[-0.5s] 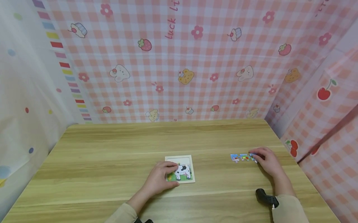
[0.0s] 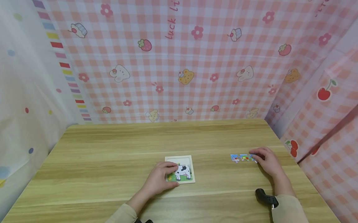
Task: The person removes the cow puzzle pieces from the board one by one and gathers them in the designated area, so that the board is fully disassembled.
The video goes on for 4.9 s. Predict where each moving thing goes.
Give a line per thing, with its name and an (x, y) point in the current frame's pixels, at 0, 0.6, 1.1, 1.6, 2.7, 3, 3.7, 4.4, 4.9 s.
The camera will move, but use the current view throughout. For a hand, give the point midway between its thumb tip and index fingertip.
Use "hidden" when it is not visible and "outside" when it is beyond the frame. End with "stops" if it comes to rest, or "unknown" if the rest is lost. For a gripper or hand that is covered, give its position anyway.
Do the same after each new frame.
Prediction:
left hand: (178, 172) (178, 172) (178, 171) (173, 165) (170, 164) stops
right hand: (247, 152) (251, 149) (232, 147) (203, 153) (175, 164) (173, 165) (171, 166) stops

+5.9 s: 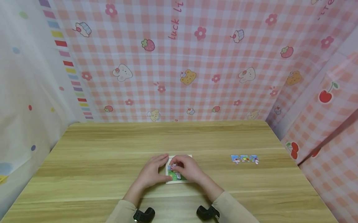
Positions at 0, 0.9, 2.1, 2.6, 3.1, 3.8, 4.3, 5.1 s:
pink cow face puzzle piece: (172, 168) (197, 166) (237, 169) (239, 169) stops
right hand: (170, 164) (195, 162) (232, 165) (235, 165) (235, 165) (235, 164) (220, 162) (185, 163)

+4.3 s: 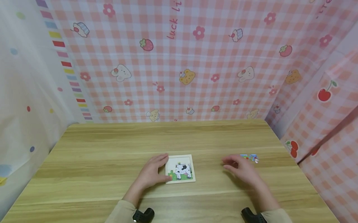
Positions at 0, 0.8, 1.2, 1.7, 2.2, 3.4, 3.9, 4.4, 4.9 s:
right hand: (220, 161) (185, 163) (179, 164) (177, 166) (177, 166) (177, 166) (176, 166) (176, 165) (175, 163)

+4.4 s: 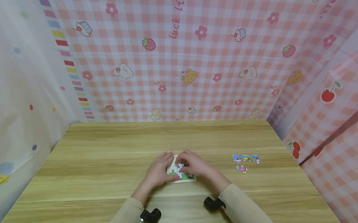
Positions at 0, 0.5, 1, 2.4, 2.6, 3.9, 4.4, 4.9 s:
white cow body puzzle piece: (180, 167) (180, 166) (183, 164) (221, 165) (227, 165) (253, 170) stops
right hand: (177, 165) (177, 163) (180, 160) (217, 158) (222, 158) (247, 163) stops

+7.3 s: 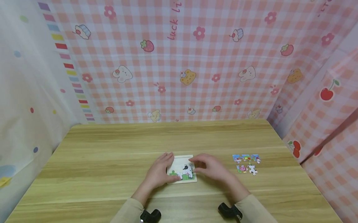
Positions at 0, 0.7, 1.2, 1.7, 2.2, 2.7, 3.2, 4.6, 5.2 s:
black-spotted cow rump puzzle piece: (188, 167) (188, 167) (188, 167) (187, 168) (187, 168) (187, 167) (187, 166) (188, 167) (196, 165)

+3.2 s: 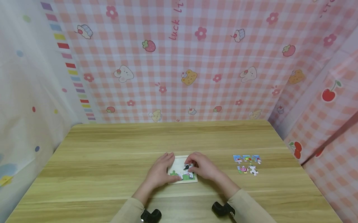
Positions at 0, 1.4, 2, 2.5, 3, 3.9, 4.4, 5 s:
black-spotted cow rump puzzle piece: (188, 167) (188, 167) (196, 166) (218, 166) (239, 166) (260, 167) stops
right hand: (186, 165) (187, 165) (193, 163) (214, 163) (235, 162) (254, 163) (257, 164) (257, 165)

